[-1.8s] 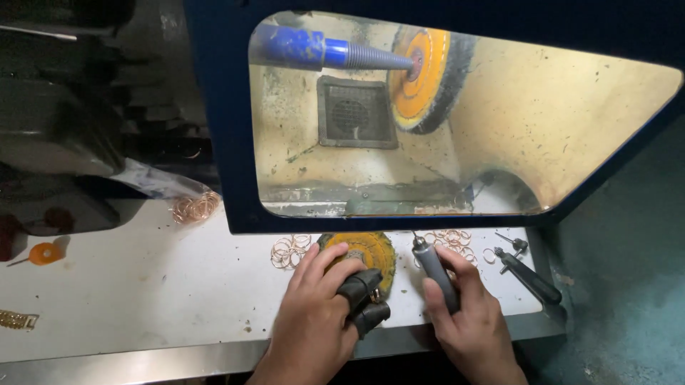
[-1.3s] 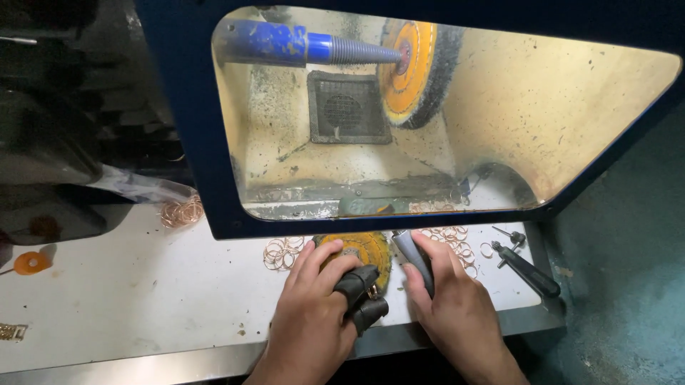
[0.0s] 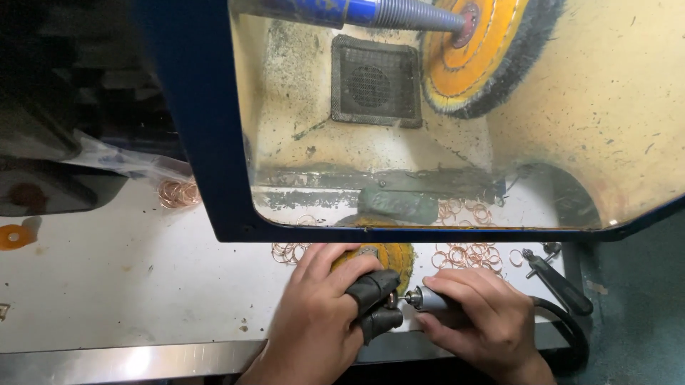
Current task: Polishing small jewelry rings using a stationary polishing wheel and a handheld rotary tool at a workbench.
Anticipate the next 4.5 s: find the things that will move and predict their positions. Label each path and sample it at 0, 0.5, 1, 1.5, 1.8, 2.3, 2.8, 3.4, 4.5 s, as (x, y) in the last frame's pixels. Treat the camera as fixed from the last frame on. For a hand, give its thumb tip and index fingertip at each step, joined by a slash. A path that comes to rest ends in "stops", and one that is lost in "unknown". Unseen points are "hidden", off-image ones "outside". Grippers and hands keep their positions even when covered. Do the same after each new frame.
left hand: (361, 312)/(381, 286) (374, 307)/(385, 281) (378, 302)/(384, 282) (361, 310)/(384, 282) (359, 313)/(382, 284) (362, 308)/(383, 285) stops

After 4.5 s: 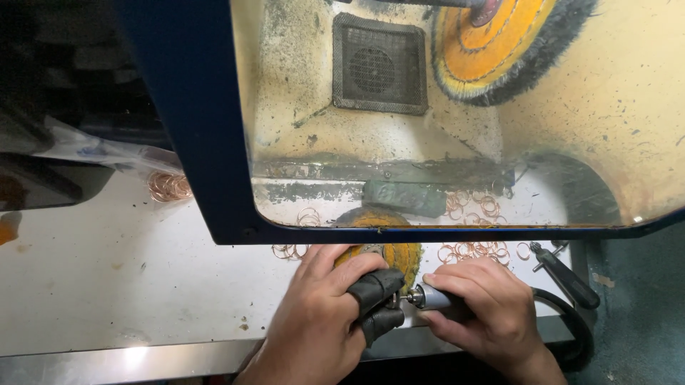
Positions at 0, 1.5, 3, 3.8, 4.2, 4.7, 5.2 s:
left hand: (368, 307)/(386, 286) (372, 306)/(388, 284) (371, 306)/(390, 289) (381, 305)/(396, 286) (394, 308)/(395, 283) (381, 305)/(395, 287) (389, 309)/(397, 285)

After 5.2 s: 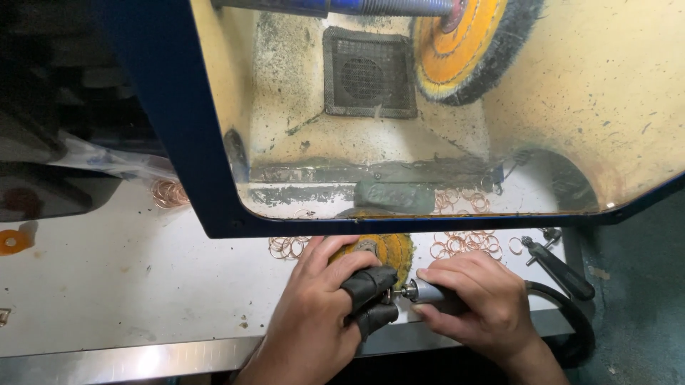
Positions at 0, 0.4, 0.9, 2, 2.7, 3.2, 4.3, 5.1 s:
grey handheld rotary tool: (435, 292) (437, 292) (437, 295) (480, 279) hidden hidden hidden hidden
left hand: (380, 301)/(387, 278) (371, 301)/(387, 279) (365, 308)/(388, 284) (293, 282)/(285, 248) (272, 276)/(248, 235) (275, 276)/(251, 234) (257, 306)/(255, 236) (273, 288)/(260, 236)
right hand: (416, 306)/(422, 275) (419, 308)/(423, 274) (416, 308)/(424, 277) (460, 283)/(485, 262) unknown

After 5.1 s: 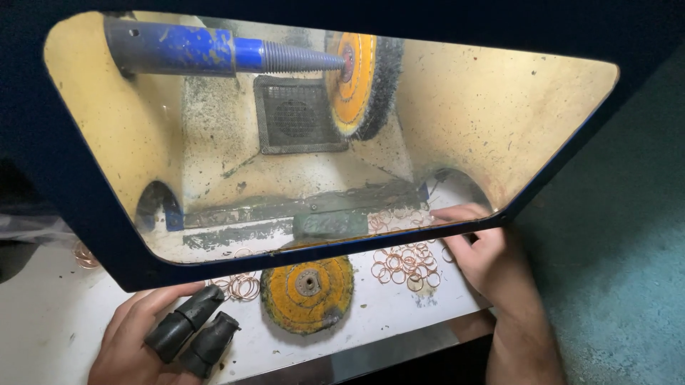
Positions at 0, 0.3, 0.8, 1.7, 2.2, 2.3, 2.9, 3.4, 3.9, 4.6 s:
left hand: (218, 337)/(201, 285) (217, 340)/(202, 285) (208, 349)/(200, 284) (221, 333)/(203, 286) (223, 335)/(206, 286) (222, 331)/(204, 287) (222, 335)/(202, 287) (219, 338)/(203, 289) (226, 337)/(204, 289) (225, 332)/(207, 288)
right hand: (443, 228)/(435, 217) (451, 228)/(439, 216) (432, 251)/(435, 240) (412, 244)/(414, 230) (434, 229)/(426, 225) (437, 225)/(424, 222) (420, 229)/(403, 220) (408, 264)/(408, 258) (411, 270)/(398, 257) (397, 273)/(406, 268)

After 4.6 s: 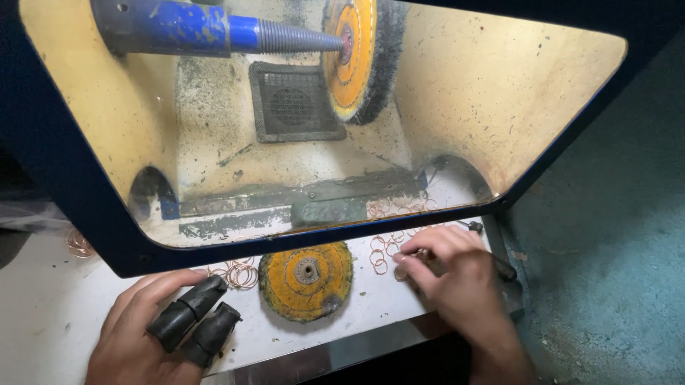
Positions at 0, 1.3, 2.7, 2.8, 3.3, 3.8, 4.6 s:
pile of rose-gold rings: (396, 248) (401, 249) (393, 252) (394, 253) (393, 252) (423, 245) (406, 250)
left hand: (222, 320)/(203, 276) (195, 356)/(203, 280) (234, 334)/(209, 280) (233, 332)/(209, 278) (231, 331)/(211, 279) (210, 344)/(206, 277) (221, 328)/(205, 274)
right hand: (395, 260)/(404, 255) (406, 251)/(412, 241) (400, 259)/(392, 240) (394, 260)/(392, 246) (393, 256)/(400, 256) (320, 281)/(328, 277) (422, 278)/(406, 255)

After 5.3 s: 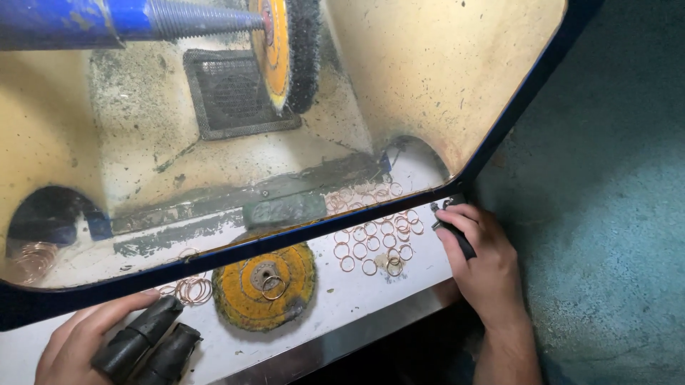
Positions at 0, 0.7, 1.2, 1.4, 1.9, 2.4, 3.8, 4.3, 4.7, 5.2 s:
thin rose-gold ring: (273, 287) (273, 287) (273, 287) (273, 287) (273, 287) (273, 287) (273, 287) (273, 287) (273, 287) (306, 290)
left hand: (182, 338)/(154, 292) (184, 341)/(154, 294) (181, 342)/(155, 293) (181, 348)/(155, 292) (163, 365)/(153, 293) (169, 359)/(150, 295) (175, 357)/(153, 293) (170, 359)/(154, 296) (178, 379)/(164, 314) (245, 364)/(265, 315)
right hand: (443, 230)/(443, 214) (408, 231)/(419, 224) (406, 234)/(412, 232) (414, 226)/(423, 225) (408, 212)/(423, 215) (362, 221)/(351, 202) (395, 221)/(374, 219) (402, 222)/(396, 213) (401, 231)/(401, 225) (309, 299)/(306, 289)

